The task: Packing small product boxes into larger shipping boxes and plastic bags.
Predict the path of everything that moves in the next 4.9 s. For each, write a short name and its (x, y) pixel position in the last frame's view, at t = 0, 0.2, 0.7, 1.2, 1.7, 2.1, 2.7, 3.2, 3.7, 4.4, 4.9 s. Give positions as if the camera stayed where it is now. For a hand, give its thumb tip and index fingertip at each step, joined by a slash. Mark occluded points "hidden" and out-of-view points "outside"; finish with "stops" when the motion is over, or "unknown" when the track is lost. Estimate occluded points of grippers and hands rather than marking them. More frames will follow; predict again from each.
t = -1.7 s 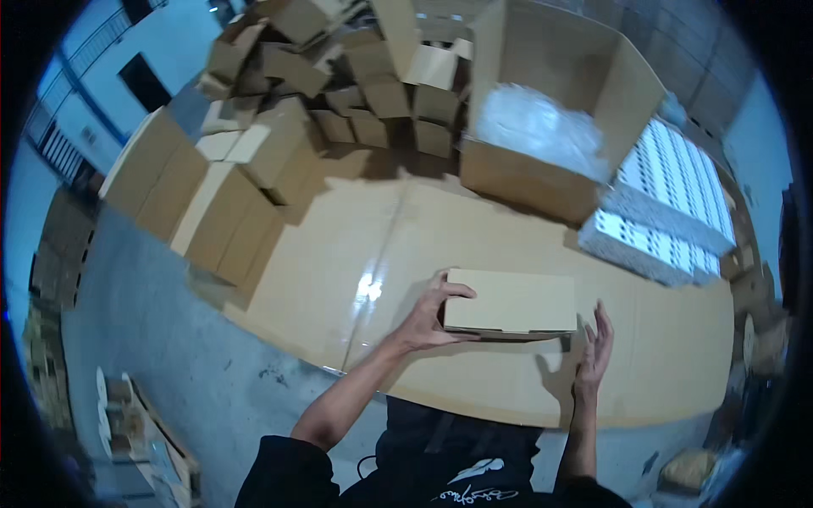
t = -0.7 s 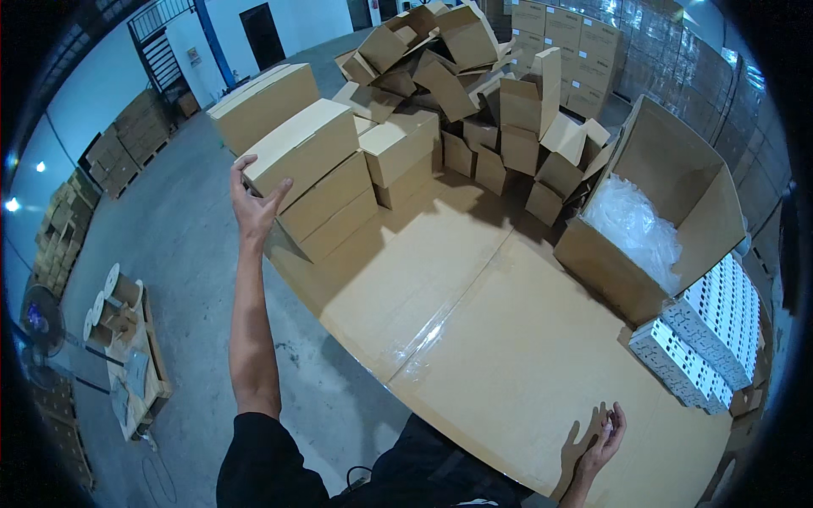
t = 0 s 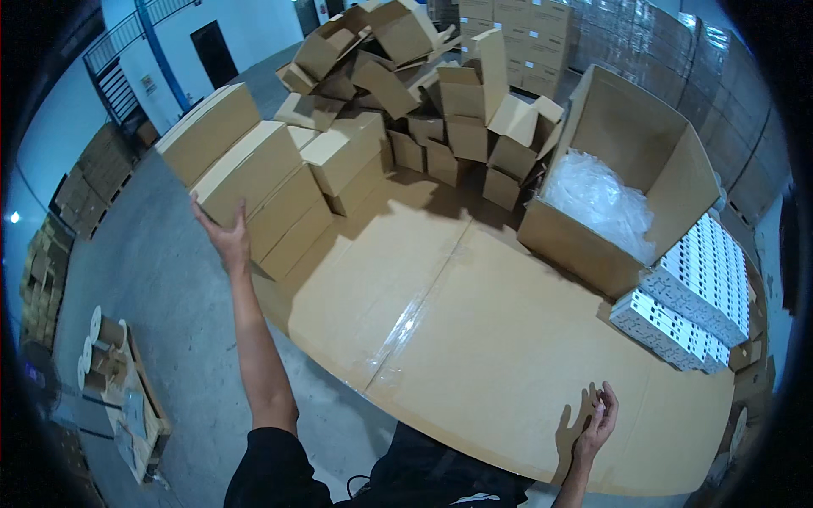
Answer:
small open cardboard box: (473, 86) (473, 86) (473, 86) (480, 76) (490, 10) (453, 13) (459, 289) (472, 291) (465, 275) (474, 247) (472, 246)
left hand: (242, 199)/(195, 193) (238, 200)/(191, 195) (390, 130)/(374, 106) (487, 72)/(464, 36) outside (372, 24)/(340, 6) (396, 226)/(415, 217) (441, 259)/(451, 256) (444, 351)/(429, 307) (457, 300)/(440, 269) (498, 366)/(506, 344)
right hand: (602, 402)/(605, 386) (602, 404)/(606, 387) (597, 406)/(603, 391) (591, 406)/(601, 391) (589, 406)/(600, 390) (583, 400)/(593, 383) (505, 363)/(541, 311) (485, 367)/(478, 351) (465, 349)/(467, 337) (471, 311)/(479, 289) (598, 351)/(617, 332)

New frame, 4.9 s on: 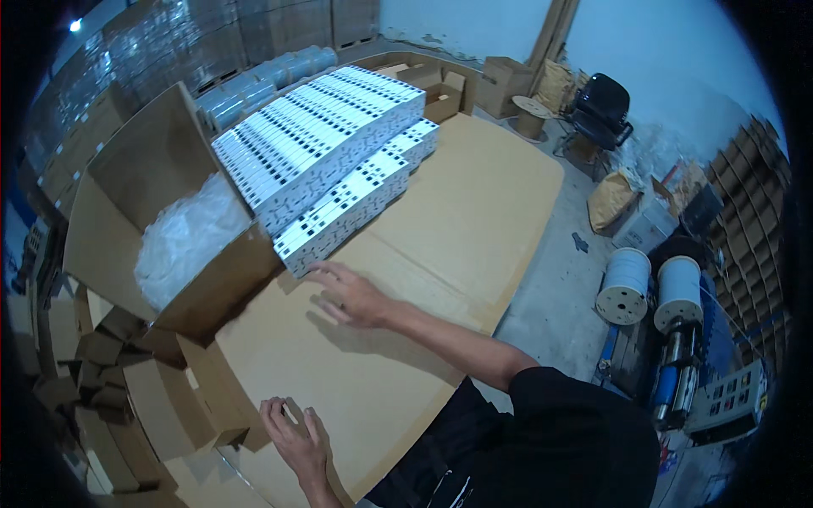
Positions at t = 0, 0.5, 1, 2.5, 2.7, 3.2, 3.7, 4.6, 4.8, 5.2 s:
small white product box: hidden (404, 171) (407, 196) (261, 325) (260, 325) (253, 325) stops
clear plastic bag: hidden hidden hidden hidden hidden hidden hidden (241, 328) (281, 348) (297, 351)
left hand: (306, 415)/(284, 404) (277, 360)/(264, 351) (274, 357)/(262, 348) (260, 344)/(247, 330) (261, 345)/(246, 330) (208, 318)/(199, 312) (185, 235)/(178, 217) (255, 338)/(244, 332) (292, 365)/(274, 363) (272, 365)/(283, 366)
right hand: (322, 307)/(309, 280) (405, 191)/(397, 169) (423, 202)/(412, 186) (288, 322)/(274, 296) (290, 324)/(274, 296) (316, 318)/(298, 294) (316, 318)/(303, 302) (294, 335)/(287, 320) (289, 345)/(287, 341) (293, 327)/(300, 332)

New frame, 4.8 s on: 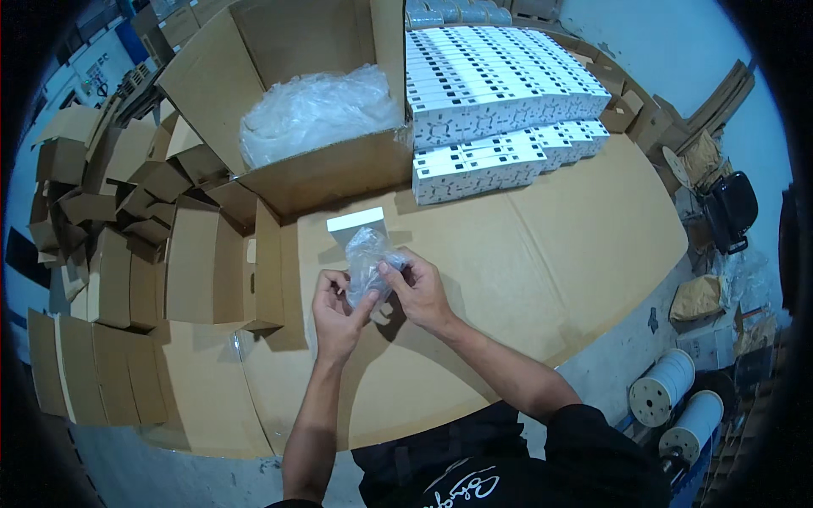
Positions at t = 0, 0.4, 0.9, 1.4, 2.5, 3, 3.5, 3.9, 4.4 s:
clear plastic bag: (370, 264) (383, 276) (378, 297) (379, 307) (351, 280) (363, 275) (365, 289) (376, 293) (369, 296)
left hand: (373, 287)/(354, 276) (349, 276)/(358, 282) (342, 271)/(350, 278) (347, 275)/(351, 285) (297, 271)/(306, 270) (335, 274)/(343, 285) (351, 282)/(337, 274) (388, 308)/(348, 276) (386, 309)/(342, 271)
right hand: (381, 266)/(379, 261) (394, 250)/(397, 258) (382, 271)/(393, 267) (394, 278)/(389, 259) (367, 285)/(366, 273) (387, 260)/(383, 267) (381, 267)/(380, 270) (385, 262)/(382, 233) (364, 292)/(354, 270)

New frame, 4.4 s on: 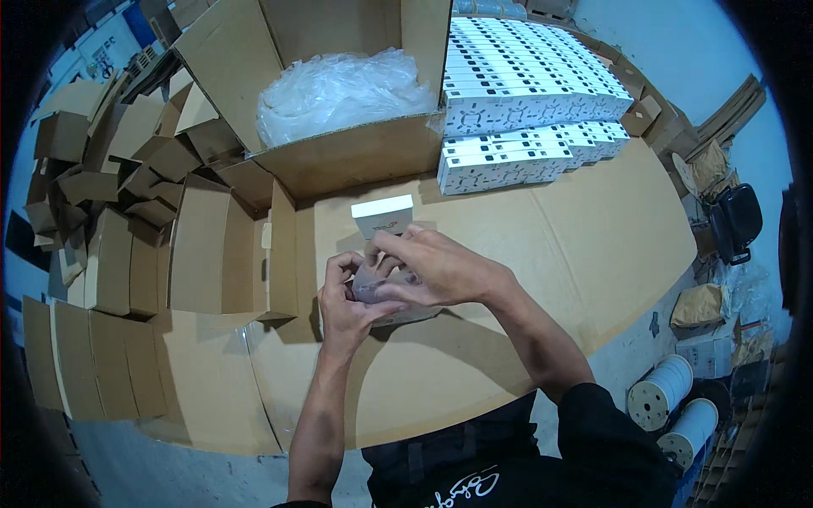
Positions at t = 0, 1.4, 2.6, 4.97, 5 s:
small white product box: (382, 216) (382, 216) (397, 194) (384, 236) (385, 236)
clear plastic bag: (391, 288) (388, 273) (383, 268) (400, 274) (401, 274)
left hand: (407, 301)/(362, 260) (407, 306)/(371, 250) (384, 306)/(361, 251) (352, 241)/(336, 228) (351, 242)/(341, 230)
right hand: (387, 284)/(377, 260) (404, 288)/(390, 259) (416, 209)/(420, 178) (404, 233)/(411, 212) (405, 233)/(412, 211)

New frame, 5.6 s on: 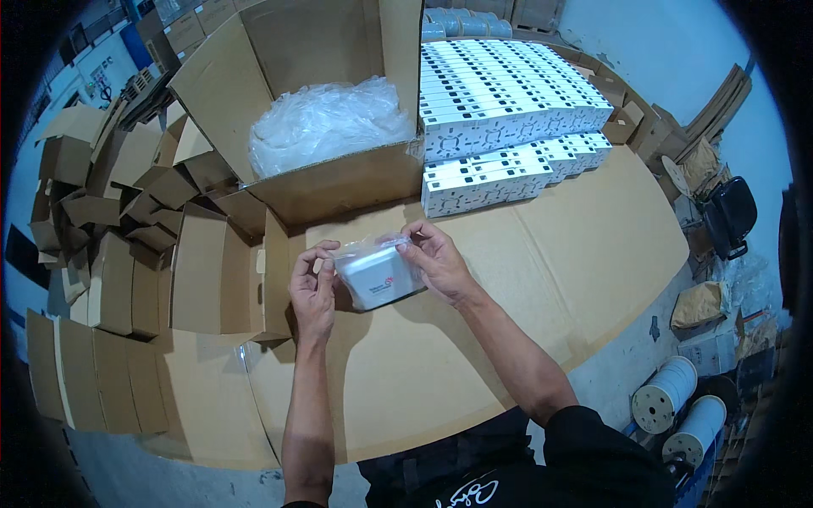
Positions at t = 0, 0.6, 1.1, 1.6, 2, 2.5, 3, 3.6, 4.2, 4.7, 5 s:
small white product box: (380, 276) (375, 271) (379, 277) (380, 281) (383, 285) (382, 287) (377, 289) (235, 198) (245, 213) (256, 224) (255, 223)
clear plastic bag: (379, 269) (373, 263) (377, 272) (377, 275) (379, 282) (380, 286) (377, 287) (234, 196) (244, 211) (256, 221) (255, 220)
left hand: (326, 260)/(328, 255) (345, 262)/(334, 240) (351, 269)/(350, 268) (349, 265)/(337, 275) (353, 271)/(337, 271) (370, 292)/(368, 277) (378, 299)/(366, 278) (362, 399)/(348, 372) stops
right hand: (398, 245)/(401, 242) (401, 246)/(401, 221) (392, 261)/(386, 255) (396, 269)/(394, 228) (396, 284)/(389, 239) (399, 288)/(393, 267) (406, 279)/(398, 265) (275, 195)/(273, 179) (274, 208)/(262, 198) (279, 232)/(276, 206) (280, 228)/(267, 203)

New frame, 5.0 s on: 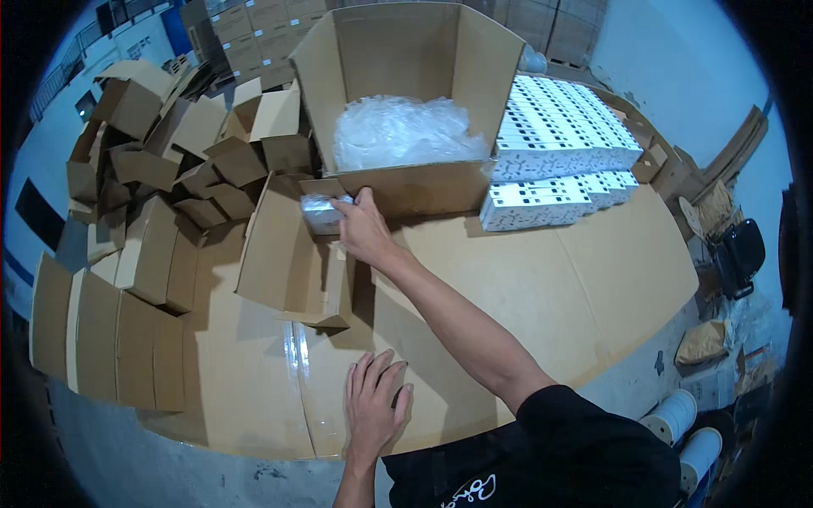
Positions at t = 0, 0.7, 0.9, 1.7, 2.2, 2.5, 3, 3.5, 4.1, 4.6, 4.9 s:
small white product box: (325, 213) (330, 214) (330, 217) (343, 209) stops
clear plastic bag: (324, 211) (329, 212) (328, 214) (342, 206) stops
small white product box: hidden hidden hidden (585, 200) (569, 215) (572, 229) (438, 244) stops
left hand: (409, 390)/(402, 367) (407, 386)/(402, 364) (419, 373)/(414, 347) (413, 268)/(412, 252) (411, 267)/(411, 251) (418, 263)/(417, 249) (411, 245)/(417, 239) (411, 258)/(404, 237) (414, 246)/(398, 225) (369, 93)/(359, 89) (357, 115)/(345, 111)
right hand: (346, 222)/(335, 197) (352, 222)/(343, 203) (350, 222)/(351, 202) (573, 213)/(578, 188) (574, 227)/(575, 210) (578, 239)/(575, 221) (458, 256)/(451, 236) (454, 249)/(459, 232) (467, 261)/(464, 232) (469, 270)/(462, 250) (467, 270)/(462, 249)

